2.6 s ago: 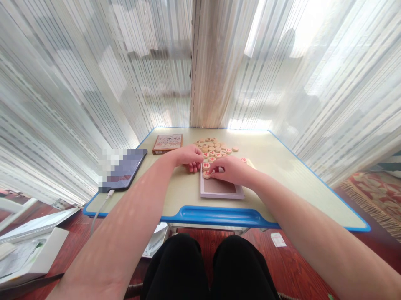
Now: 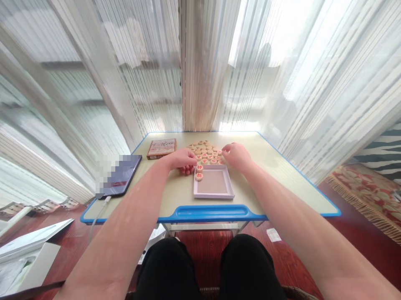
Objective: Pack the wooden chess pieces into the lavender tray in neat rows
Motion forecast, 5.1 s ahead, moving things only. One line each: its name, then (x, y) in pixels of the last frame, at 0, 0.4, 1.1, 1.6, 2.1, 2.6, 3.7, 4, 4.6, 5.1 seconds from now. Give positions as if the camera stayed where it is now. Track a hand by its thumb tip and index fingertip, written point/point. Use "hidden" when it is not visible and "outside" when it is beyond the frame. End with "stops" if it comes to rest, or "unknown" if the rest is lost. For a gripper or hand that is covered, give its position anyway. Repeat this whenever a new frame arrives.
left hand: (197, 167)/(192, 165) (198, 164)/(196, 164) (200, 156)/(201, 155) (199, 157)/(200, 156) (189, 162)/(194, 156) (194, 156)/(194, 158) (195, 165)/(202, 165) (196, 169)/(205, 164) stops
right hand: (225, 151)/(221, 152) (221, 154)/(219, 155) (214, 156)/(210, 158) (232, 152)/(229, 152) (229, 161)/(229, 157) (222, 156)/(219, 156) (220, 158)/(215, 160) (216, 159)/(215, 158) (218, 157)/(218, 157) (211, 157)/(211, 156)

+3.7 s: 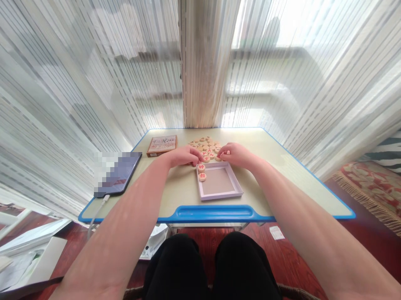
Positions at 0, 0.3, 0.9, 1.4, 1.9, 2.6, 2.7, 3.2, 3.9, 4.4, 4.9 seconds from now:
round wooden chess piece with red character: (219, 158) (219, 158) (221, 156) (214, 153) (213, 175) (205, 177) (203, 177) (203, 176) stops
right hand: (223, 156)/(217, 157) (218, 156)/(218, 155) (221, 154)/(221, 154) (213, 154)/(213, 154) (214, 175)/(213, 173) (208, 178)/(203, 178) (208, 177)/(203, 179) (204, 177)/(202, 177) (205, 179)/(202, 177) (203, 178)/(202, 177) (222, 151)/(215, 148)

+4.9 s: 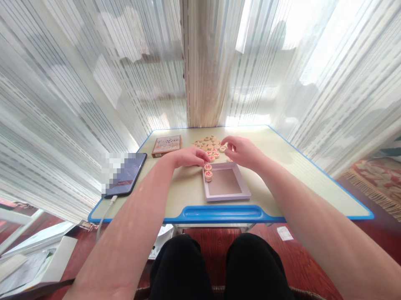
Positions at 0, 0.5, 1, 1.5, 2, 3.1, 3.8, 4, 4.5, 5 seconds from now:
left hand: (205, 166)/(210, 163) (205, 158)/(208, 156) (197, 153)/(201, 150) (196, 152)/(202, 155) (199, 151)/(206, 151) (192, 153)/(202, 153) (203, 148)/(202, 149) (202, 148)/(203, 153) (193, 150)/(202, 148) (202, 148)/(204, 147)
right hand: (228, 151)/(220, 147) (238, 147)/(236, 145) (236, 145)/(231, 140) (232, 147)/(228, 144) (219, 156)/(214, 155) (224, 152)/(217, 154) (221, 151)/(219, 150) (223, 151)/(220, 152) (225, 151)/(224, 147) (227, 152)/(218, 150)

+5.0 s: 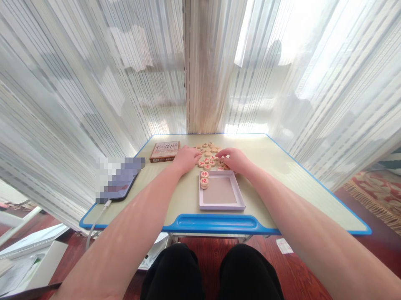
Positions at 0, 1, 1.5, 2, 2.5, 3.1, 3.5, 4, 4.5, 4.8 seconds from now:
left hand: (200, 155)/(202, 154) (196, 153)/(202, 156) (200, 155)/(202, 158) (198, 154)/(198, 158) (208, 152)/(208, 158) (206, 151)/(206, 155) (206, 153)/(206, 158) (189, 152)/(195, 148) (193, 159)/(200, 154) (195, 160)/(201, 158)
right hand: (225, 159)/(215, 157) (222, 156)/(219, 157) (222, 157)/(220, 154) (221, 156)/(219, 154) (227, 154)/(225, 149) (231, 155)/(222, 153) (234, 158)/(225, 152) (234, 157)/(227, 152) (238, 173)/(232, 157) (229, 170)/(227, 159)

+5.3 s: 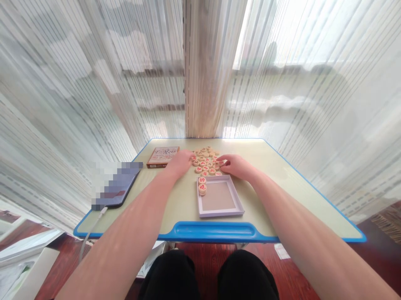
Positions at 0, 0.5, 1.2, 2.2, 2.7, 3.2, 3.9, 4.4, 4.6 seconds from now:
left hand: (190, 159)/(196, 158) (191, 158)/(197, 158) (192, 157)/(194, 160) (192, 158)/(195, 156) (188, 159)/(197, 155) (191, 157)/(195, 157) (190, 157)/(196, 158) (197, 154)/(198, 147) (202, 154)/(201, 153)
right hand: (221, 168)/(216, 162) (217, 152)/(214, 151) (218, 153)/(216, 152) (217, 153)/(212, 149) (213, 155)/(210, 152) (217, 156)/(209, 158) (206, 154)/(203, 158) (212, 150)/(209, 153) (212, 152)/(210, 153)

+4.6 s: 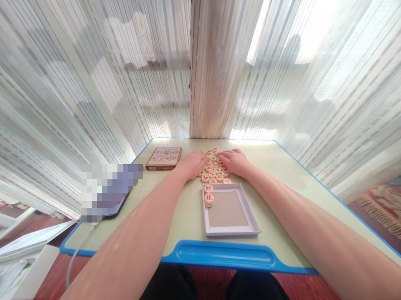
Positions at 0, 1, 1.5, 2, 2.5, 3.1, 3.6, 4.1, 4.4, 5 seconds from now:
left hand: (208, 157)/(207, 156) (196, 159)/(197, 161) (194, 159)/(195, 159) (186, 161)/(193, 162) (212, 173)/(207, 159) (211, 168)/(209, 164) (204, 172)/(207, 172) (202, 172)/(204, 170) (199, 171)/(207, 167) (203, 167)/(207, 165)
right hand: (219, 155)/(216, 156) (231, 158)/(226, 156) (238, 161)/(233, 162) (234, 163)/(231, 165) (230, 180)/(234, 157) (227, 178)/(225, 167) (226, 180)/(224, 176) (231, 176)/(227, 173) (222, 178)/(215, 177) (237, 169)/(234, 168)

